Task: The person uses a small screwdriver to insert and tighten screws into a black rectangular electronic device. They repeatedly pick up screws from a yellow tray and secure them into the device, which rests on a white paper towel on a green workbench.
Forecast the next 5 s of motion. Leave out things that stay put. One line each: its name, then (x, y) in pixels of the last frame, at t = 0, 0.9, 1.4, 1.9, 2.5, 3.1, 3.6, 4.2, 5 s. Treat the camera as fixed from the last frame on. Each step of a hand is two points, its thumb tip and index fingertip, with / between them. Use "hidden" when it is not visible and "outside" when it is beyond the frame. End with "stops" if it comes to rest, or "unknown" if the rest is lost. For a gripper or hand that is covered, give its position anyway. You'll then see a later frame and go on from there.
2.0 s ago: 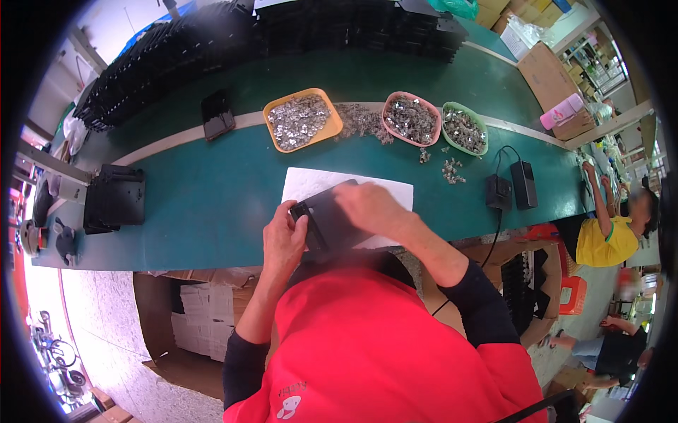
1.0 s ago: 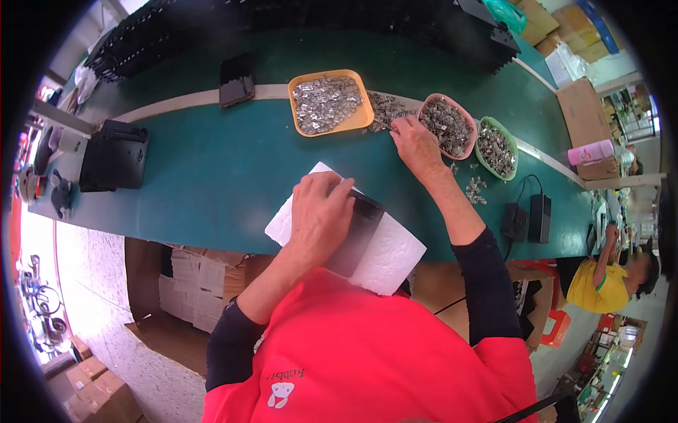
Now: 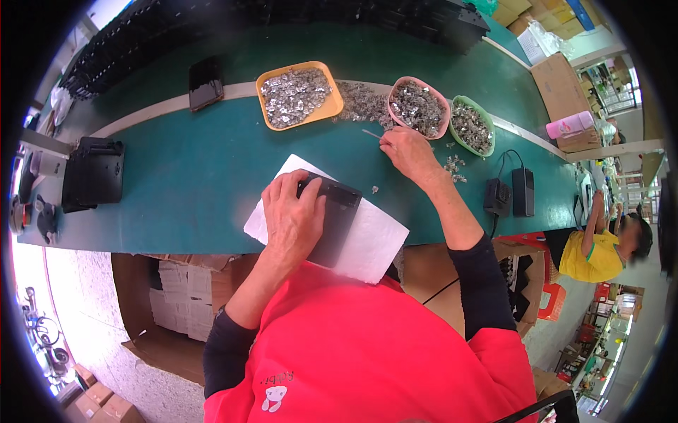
black plastic device housing: (325, 220) (311, 211) (315, 218) (309, 212) (304, 212) (300, 214) (304, 211) stops
small screwdriver with yellow handle: (379, 137) (365, 211) (366, 202) (350, 176) (329, 197) (340, 212) (327, 178) (329, 190) (330, 191)
small metal clip: hidden (344, 226) (344, 216) (339, 186) hidden hidden hidden hidden hidden
left hand: (319, 200)/(319, 180) (340, 232)/(337, 236) (328, 234)/(306, 199) (318, 245)/(297, 182) (314, 247)/(297, 184) (312, 246)/(296, 190) (313, 243)/(295, 186) (313, 222)/(298, 183) (316, 223)/(305, 186)
right hand: (383, 147)/(385, 143) (351, 226)/(347, 225) (351, 211)/(349, 213) (346, 181)/(348, 178) (341, 190)/(342, 188) (347, 196)/(345, 198) (331, 188)/(331, 179) (352, 203)/(327, 183) (345, 206)/(325, 182)

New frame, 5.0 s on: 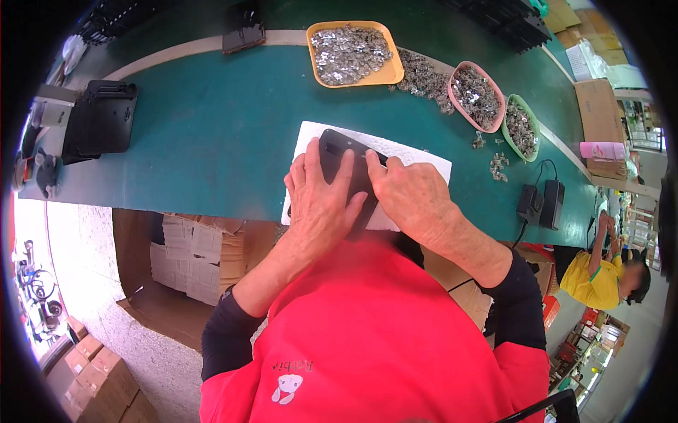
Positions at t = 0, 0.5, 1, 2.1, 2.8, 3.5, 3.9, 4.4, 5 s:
black plastic device housing: (347, 180) (348, 180) (347, 183) (366, 191) (368, 186) (350, 172) (351, 183) (349, 188) (350, 189)
small screwdriver with yellow handle: (376, 163) (375, 160) hidden (398, 147) (409, 148) (414, 149) (406, 155) (399, 161) (397, 166)
left hand: (355, 196)/(350, 153) (354, 194)/(350, 151) (355, 190)/(351, 152) (336, 168)/(336, 144) (362, 85)/(354, 83) (324, 118)/(324, 114) (322, 148)/(320, 147) (322, 145)/(317, 145) (328, 150)/(326, 150)
right hand: (390, 183)/(372, 153) (390, 178)/(375, 151) (375, 178)/(371, 168) (394, 159)/(400, 159) (398, 154)/(403, 156) (399, 149)/(401, 152) (393, 160)/(394, 162) (389, 166)/(394, 167) (388, 172)/(392, 173)

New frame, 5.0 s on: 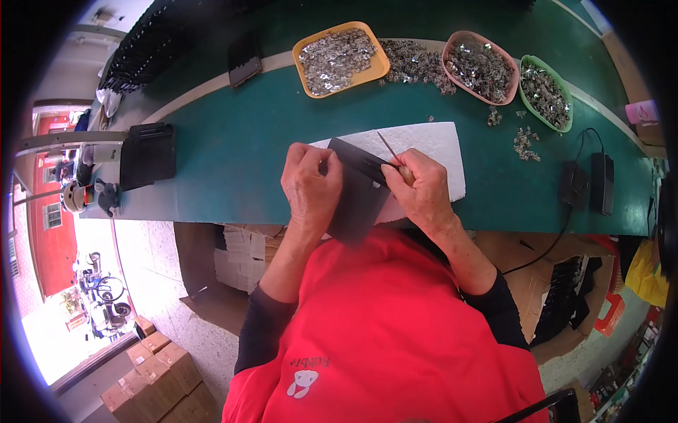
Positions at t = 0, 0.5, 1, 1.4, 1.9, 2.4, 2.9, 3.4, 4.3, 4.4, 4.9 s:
black plastic device housing: (355, 190) (357, 192) (362, 188) (361, 193) (361, 191) (361, 190) (362, 190) (362, 192) (362, 177) (349, 130) (336, 163)
small screwdriver with yellow handle: (398, 161) (400, 161) (400, 149) (367, 159) (363, 161) (360, 160) (363, 159) (361, 160) (425, 117) (423, 119) (408, 136)
left hand: (331, 156)/(329, 156) (331, 154)/(328, 158) (337, 178)/(336, 154) (344, 180)/(333, 158) (347, 179)/(333, 154) (348, 179)/(332, 149) (351, 179)/(333, 149) (350, 181)/(335, 150) (348, 137)/(348, 127) (345, 127)/(342, 123) (370, 204)/(371, 189)
right hand: (389, 169)/(395, 169) (390, 168)/(397, 170) (399, 160)/(400, 148) (390, 172)/(369, 155) (383, 176)/(358, 157) (379, 180)/(368, 157) (384, 180)/(370, 156) (381, 182)/(363, 157) (423, 124)/(418, 128) (419, 125)/(414, 131) (406, 144)/(406, 146)

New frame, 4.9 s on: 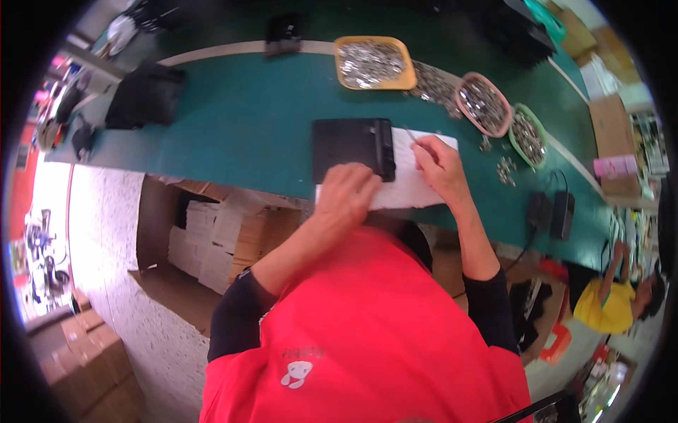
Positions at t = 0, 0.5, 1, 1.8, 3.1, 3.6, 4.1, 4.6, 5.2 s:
black plastic device housing: (352, 150) (354, 151) (353, 151) (354, 149) (355, 151) (354, 155) (355, 152) (359, 135) (444, 92)
small screwdriver with yellow handle: (417, 144) (396, 177) (394, 179) (441, 156) (419, 113) (393, 112) (434, 136) (432, 145) (502, 120)
left hand: (372, 194)/(378, 179) (373, 186)/(376, 167) (374, 185)/(376, 172) (381, 187)/(385, 161) (391, 187)/(392, 151) (393, 188)/(388, 153) (395, 183)/(392, 148) (382, 162)/(379, 131) (424, 141)/(440, 96)
right hand: (416, 150)/(412, 152) (399, 176)/(402, 177) (398, 179)/(401, 179) (431, 157)/(428, 150) (405, 112)/(405, 116) (379, 118)/(385, 115) (421, 131)/(416, 137) (411, 147)/(408, 144) (467, 127)/(447, 128)

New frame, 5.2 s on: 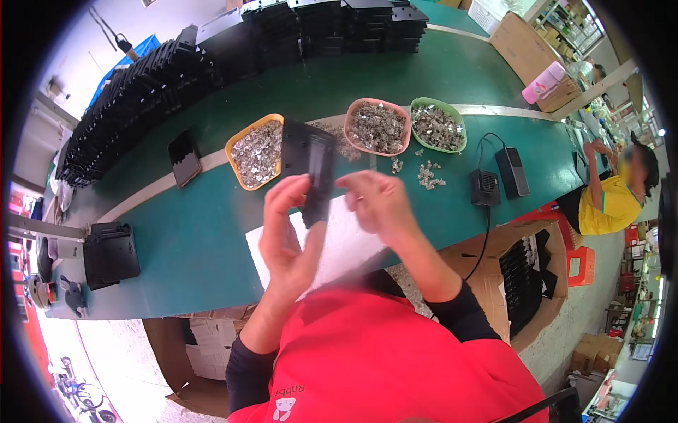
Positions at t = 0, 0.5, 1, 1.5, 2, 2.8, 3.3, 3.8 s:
black plastic device housing: (307, 169) (388, 58) (377, 10) hidden hidden hidden hidden hidden
black plastic device housing: (113, 254) (113, 254) (113, 254) (113, 254) (113, 254) (124, 244) (139, 238) (288, 254)
white foam pad: (322, 245) (322, 245) (322, 245) (322, 245) (322, 245) (316, 249) (337, 240) (337, 240)
small screwdriver with yellow handle: (393, 137) (436, 85) (405, 9) hidden hidden (359, 188) (450, 170) (402, 167)
left hand: (315, 222)/(302, 180) (341, 186)/(351, 137) (250, 231)/(243, 211) (253, 222)/(249, 202) (145, 228)/(137, 224) (141, 244)/(126, 244) (129, 235)/(119, 234) (308, 254)/(307, 228)
right hand: (352, 179)/(338, 188) (409, 72)/(410, 77) outside outside (332, 219)/(323, 212) (357, 200)/(349, 195) (438, 172)/(440, 167) (399, 170)/(402, 165)

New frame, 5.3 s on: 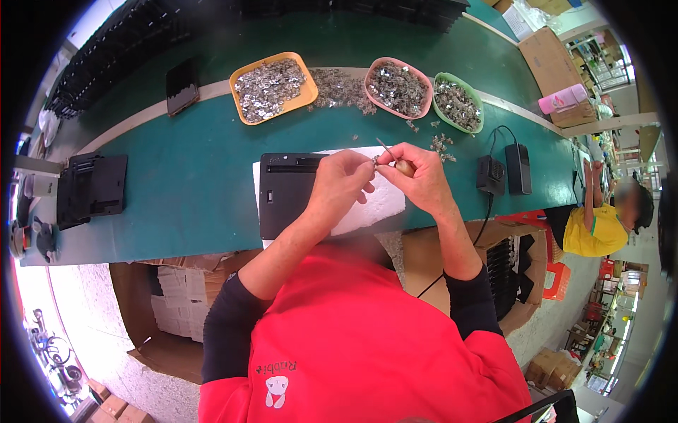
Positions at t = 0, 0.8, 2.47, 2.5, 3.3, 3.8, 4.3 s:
black plastic device housing: (292, 196) (292, 196) (292, 196) (292, 196) (299, 196) (301, 202) (320, 201)
small screwdriver with yellow handle: (396, 160) (407, 151) (417, 164) (416, 162) (403, 161) (360, 155) (337, 144)
small metal clip: (376, 163) (383, 163) (392, 166) (391, 164) (380, 169) (343, 169) hidden
left hand: (375, 164)/(372, 169) (377, 163)/(377, 174) (353, 150)/(355, 153) (356, 150)/(357, 154) (320, 147)/(315, 138) (295, 167)/(287, 154) (301, 177)/(294, 168)
right hand: (381, 168)/(382, 162) (391, 160)/(389, 158) (394, 167)/(387, 157) (394, 165)/(388, 154) (380, 175)/(381, 171) (344, 169)/(347, 170) (332, 156)/(338, 159)

